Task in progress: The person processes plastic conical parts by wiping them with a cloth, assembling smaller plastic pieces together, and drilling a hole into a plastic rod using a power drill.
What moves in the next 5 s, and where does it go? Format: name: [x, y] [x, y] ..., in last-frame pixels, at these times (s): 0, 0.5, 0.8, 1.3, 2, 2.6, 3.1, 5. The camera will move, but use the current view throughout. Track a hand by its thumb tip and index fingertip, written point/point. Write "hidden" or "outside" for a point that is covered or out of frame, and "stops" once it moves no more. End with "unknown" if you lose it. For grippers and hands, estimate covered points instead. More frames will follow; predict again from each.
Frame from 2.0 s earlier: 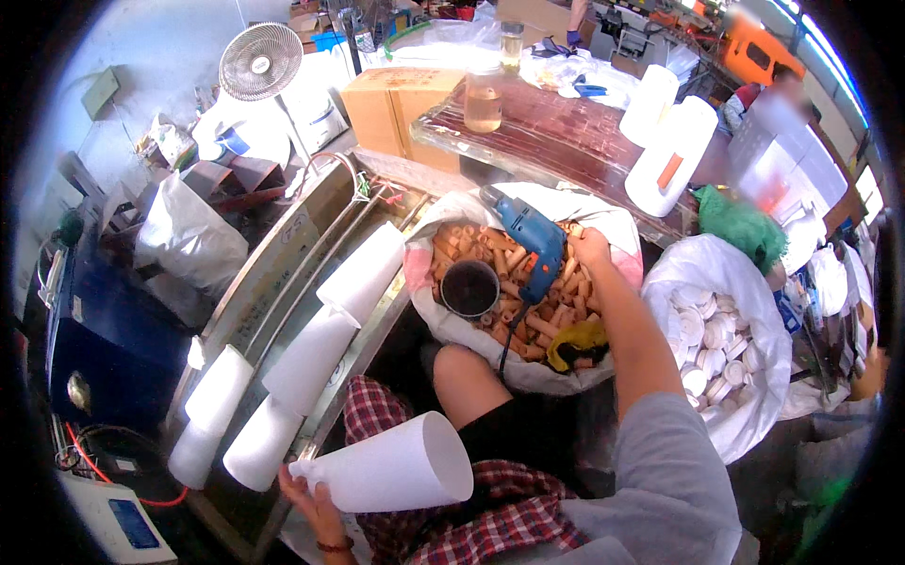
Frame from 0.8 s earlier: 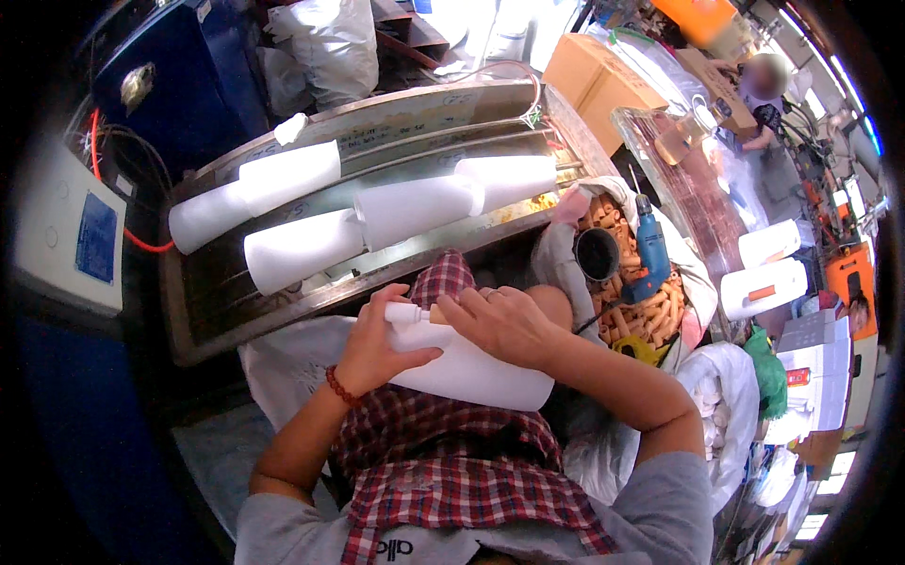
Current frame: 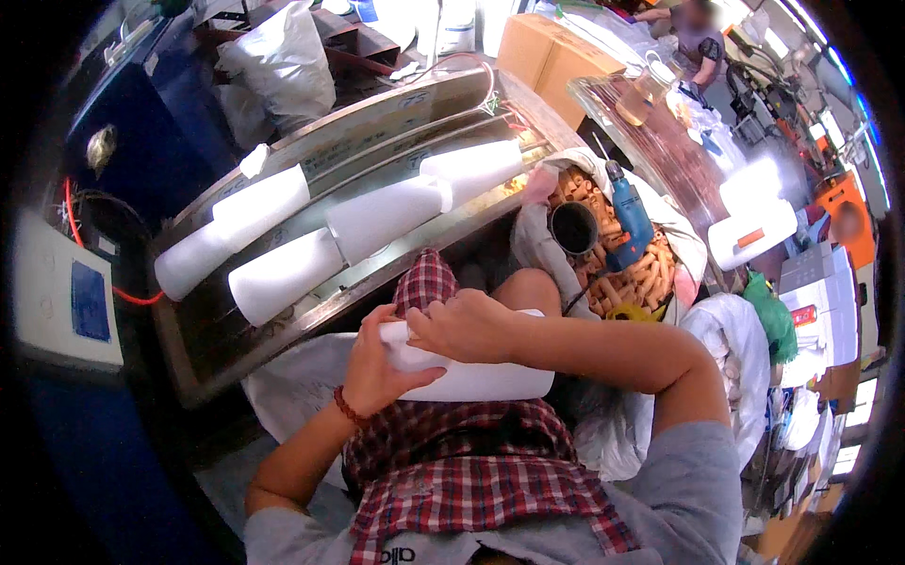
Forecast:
white plastic conical jug: [478, 371] [422, 363] [436, 347] [427, 338] [403, 334] [429, 294] [433, 310] [418, 299]
wooden handle rod: [416, 333] [387, 313] [374, 310] [354, 316] [360, 327] [451, 380] [460, 374] [431, 366]
white round plastic lid: hidden hidden hidden [666, 401] [531, 265] [502, 235] [425, 240] [345, 244]
left hand: [437, 373]/[392, 309] [381, 340]/[356, 291] [369, 318]/[342, 288] [353, 318]/[345, 313] [338, 315]/[309, 284] [449, 332]/[435, 258] [478, 325]/[383, 228] [436, 300]/[360, 254]
right hand: [420, 349]/[426, 323] [466, 316]/[466, 281] [680, 391]/[694, 382] [655, 407]/[683, 403] [539, 309]/[561, 230] [525, 287]/[521, 182] [449, 272]/[409, 196] [395, 252]/[307, 226]

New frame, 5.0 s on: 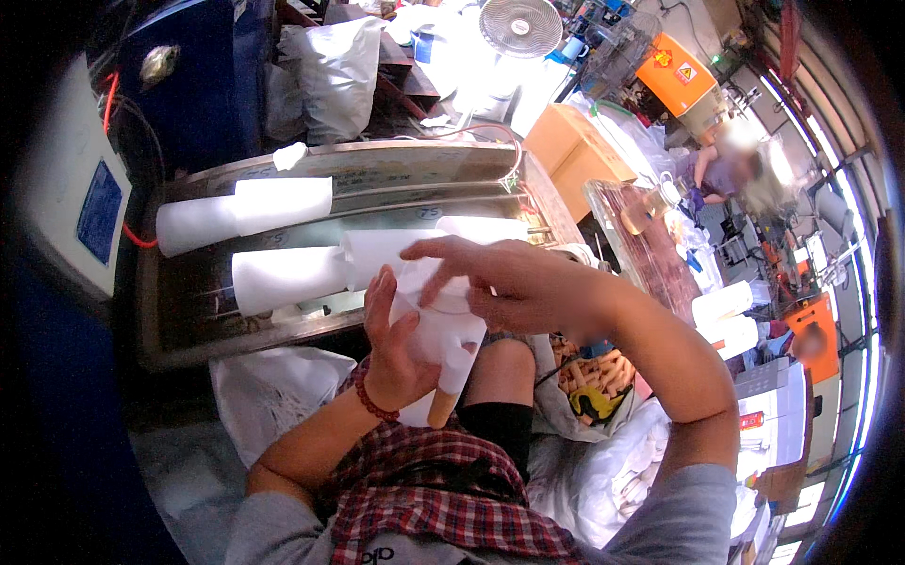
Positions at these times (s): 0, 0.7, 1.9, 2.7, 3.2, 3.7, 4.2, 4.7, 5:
white plastic conical jug: [438, 346] [431, 330] [418, 417] [420, 405] stops
wooden handle rod: [441, 408] [444, 406] [393, 357] [404, 357] stops
blue power drill: [597, 347] [597, 347] [597, 347] [623, 317] [626, 359] [531, 388] stops
left hand: [462, 351]/[413, 291] [449, 346]/[430, 321] [394, 374]/[379, 360] [539, 312]/[534, 302] [499, 279]/[495, 282] [401, 302]/[402, 305] [411, 303]/[411, 306] stops
right hand: [474, 303]/[408, 254] [473, 296]/[458, 232] [604, 347]/[597, 351] [615, 327]/[599, 324] [624, 387]/[606, 386] [550, 411]/[528, 414] stops

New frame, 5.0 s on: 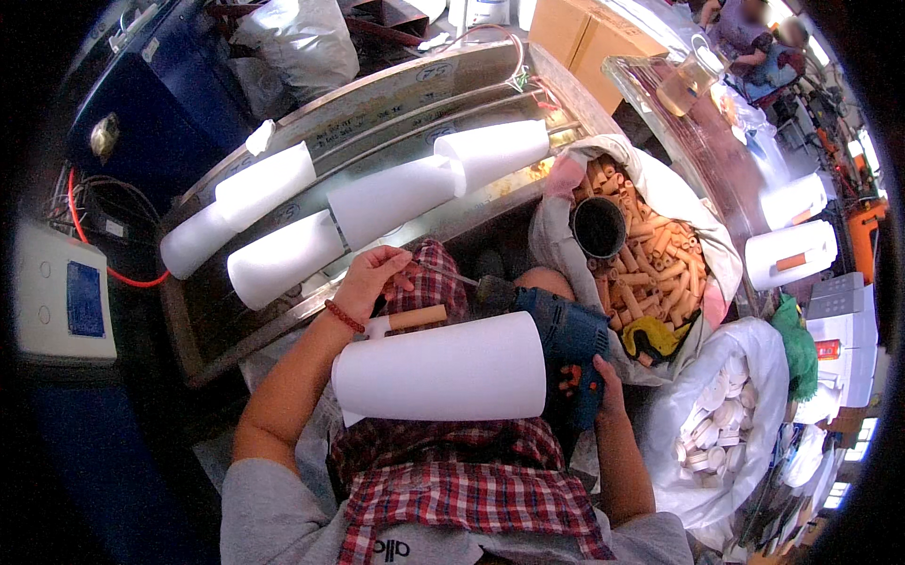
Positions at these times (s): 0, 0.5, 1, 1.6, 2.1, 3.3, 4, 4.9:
white plastic conical jug: [440, 369] [440, 369] [441, 378] [377, 375] [394, 383] [430, 419] [512, 410] [707, 254]
wooden handle rod: [417, 316] [417, 316] [409, 322] [362, 302] [387, 305] [406, 348] [475, 395] [741, 296]
blue power drill: [566, 331] [566, 332] [563, 331] [556, 333] [558, 334] [584, 341] [674, 217] [681, 236]
left hand: [406, 256]/[410, 260] [407, 258]/[411, 260] [407, 336]/[392, 325] [356, 306]/[352, 313] [380, 310]/[380, 307] [406, 370]/[392, 340] [471, 408]/[436, 377] [239, 286]/[249, 267]
right hand: [597, 355]/[575, 354] [597, 356]/[575, 354] [597, 355]/[575, 353] [601, 355]/[579, 350] [604, 356]/[579, 353] [639, 381]/[614, 352] [680, 228]/[667, 225] [716, 267]/[713, 269]

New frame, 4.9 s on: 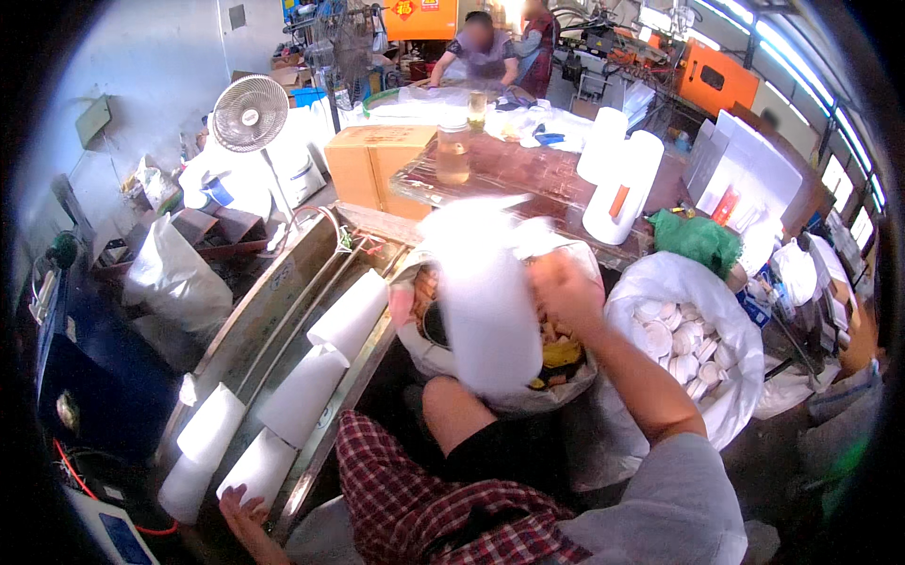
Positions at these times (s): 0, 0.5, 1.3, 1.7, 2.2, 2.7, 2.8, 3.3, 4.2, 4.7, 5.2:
white plastic conical jug: [484, 299] [629, 197] [677, 220] stops
wooden handle rod: [542, 297] [645, 212] [673, 228] [688, 237] stops
white round plastic lid: [474, 215] [653, 145] hidden hidden hidden hidden hidden hidden hidden hidden hidden
white plastic conical jug: hidden hidden hidden hidden hidden outside outside [324, 558] [332, 550] [218, 519] [210, 515]
left hand: [232, 494]/[233, 481] [247, 503]/[248, 504] outside [297, 521]/[281, 515] [257, 487]/[243, 483] outside outside outside outside/[274, 554] [181, 545]/[188, 548] [171, 540]/[182, 540]
right hand: [539, 282]/[542, 283] [643, 195]/[649, 206] [477, 360]/[471, 383] [554, 292]/[545, 333] [625, 259]/[617, 283] [535, 313]/[529, 326] [462, 393]/[459, 389] outside outside [410, 488]/[394, 472] [429, 474]/[417, 462]

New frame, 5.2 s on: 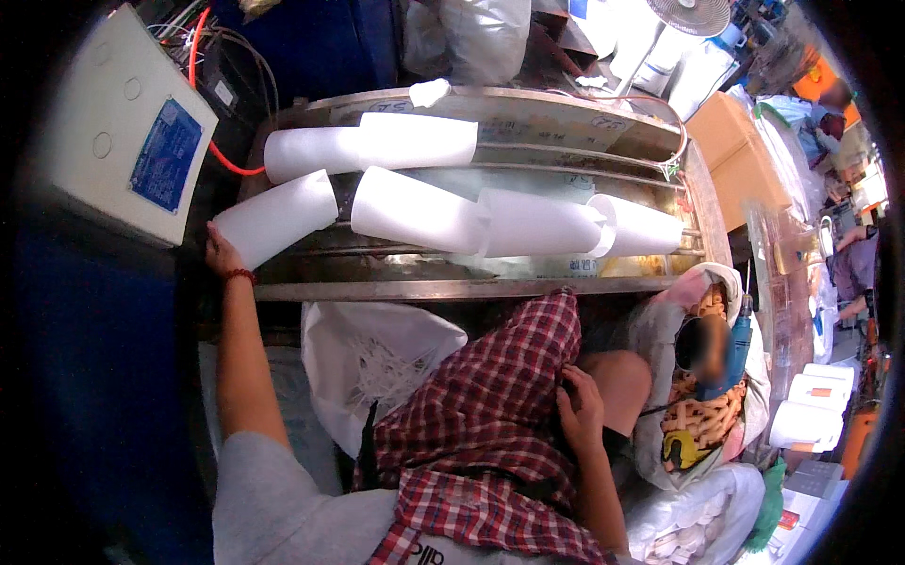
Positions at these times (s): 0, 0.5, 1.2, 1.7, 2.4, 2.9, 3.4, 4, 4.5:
yellow and black cloth: [683, 449] [683, 449] [683, 449] [683, 449] [673, 443] [759, 309] [376, 167] [481, 199] [488, 164]
white plastic conical jug: [276, 220] [291, 224] [301, 236] stops
white plastic conical jug: [417, 141] [417, 141] [429, 136] [376, 123] [450, 95] [487, 132] [514, 158] [515, 215] [552, 160]
left hand: [209, 221]/[221, 226] [227, 201]/[233, 210] [428, 153]/[419, 131] [415, 145]/[411, 124] [379, 49]/[375, 73] [434, 129]/[425, 133] [367, 186]/[402, 166] [430, 235]/[430, 205] [377, 198]/[436, 171]
right hand: [562, 392]/[567, 373] [562, 383]/[567, 368] [561, 377]/[566, 366] [545, 380]/[548, 364] [668, 447]/[680, 441] [767, 301]/[756, 280] [410, 190]/[414, 161] [480, 168]/[477, 152] [478, 259]/[477, 214]

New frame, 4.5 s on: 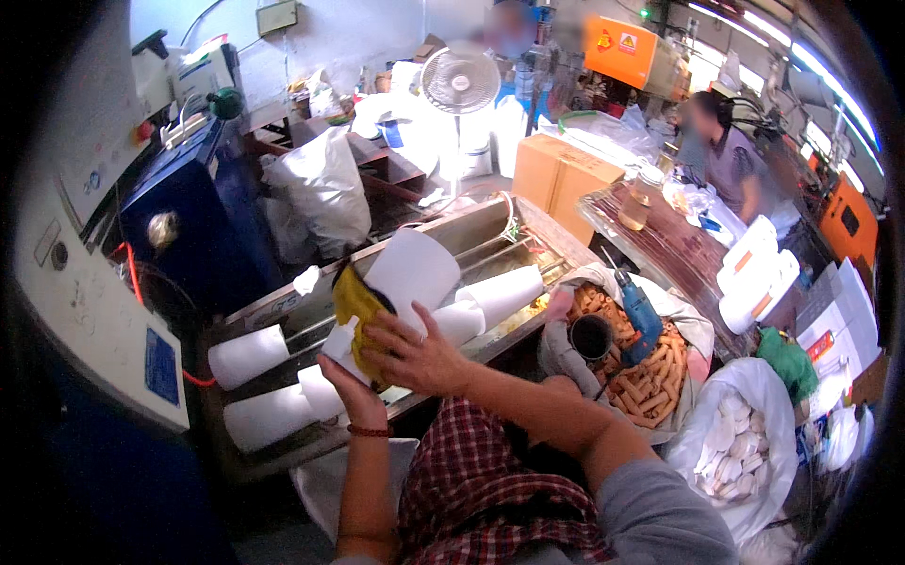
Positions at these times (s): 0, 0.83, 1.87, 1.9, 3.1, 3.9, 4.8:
yellow and black cloth: [361, 311] [547, 369] hidden hidden [659, 394] stops
white plastic conical jug: [399, 290] [502, 316] [477, 455] [478, 455] [520, 458] [522, 464] [481, 466]
wooden handle rod: hidden hidden [596, 305] [599, 303] [476, 415] stops
left hand: [313, 358]/[341, 330] [472, 358]/[466, 342] [429, 412]/[421, 403] [426, 414]/[418, 405] [482, 451]/[441, 412] [486, 458]/[445, 414] [459, 414]/[438, 396]
right hand: [390, 371]/[374, 343] [543, 365]/[531, 352] [591, 297]/[603, 305] [595, 294]/[605, 301] [475, 428]/[480, 419] [478, 433]/[486, 418] [653, 349]/[650, 349]

